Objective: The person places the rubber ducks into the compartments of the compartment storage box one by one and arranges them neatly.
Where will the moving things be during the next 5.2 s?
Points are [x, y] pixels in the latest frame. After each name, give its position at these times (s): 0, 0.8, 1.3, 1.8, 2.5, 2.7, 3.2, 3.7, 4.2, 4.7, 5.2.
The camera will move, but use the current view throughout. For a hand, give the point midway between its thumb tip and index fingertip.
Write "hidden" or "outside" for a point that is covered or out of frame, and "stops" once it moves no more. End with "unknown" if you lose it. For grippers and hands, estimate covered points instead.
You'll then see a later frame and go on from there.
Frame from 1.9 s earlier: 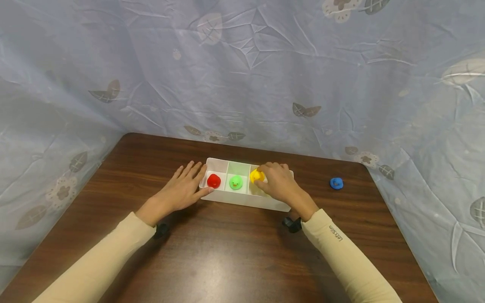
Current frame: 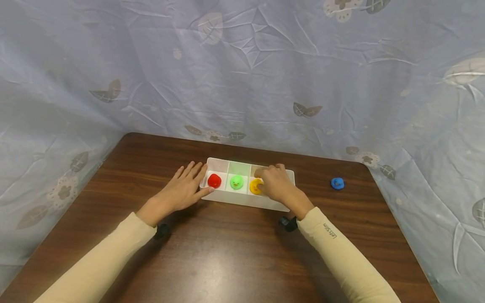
right hand: [255, 181] [270, 175] [286, 176] [305, 178] [326, 181] [329, 182] [331, 182] [333, 178] [334, 178] [337, 178] [338, 180]

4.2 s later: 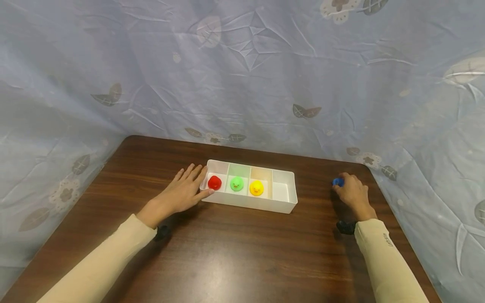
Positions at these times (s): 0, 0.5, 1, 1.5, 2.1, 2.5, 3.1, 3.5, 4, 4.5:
blue rubber duck: [339, 183] [340, 183] [339, 183] [337, 183] [322, 174] [312, 171] [305, 171] [301, 172] [296, 176] [287, 180]
right hand: [334, 179] [337, 179] [338, 181] [335, 182] [319, 174] [309, 171] [302, 170] [298, 173] [294, 177] [286, 182]

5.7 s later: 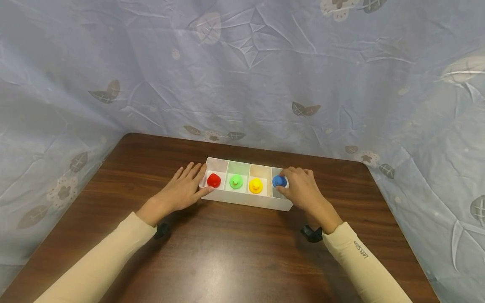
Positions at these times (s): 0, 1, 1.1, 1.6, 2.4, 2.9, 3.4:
blue rubber duck: [280, 182] [280, 193] stops

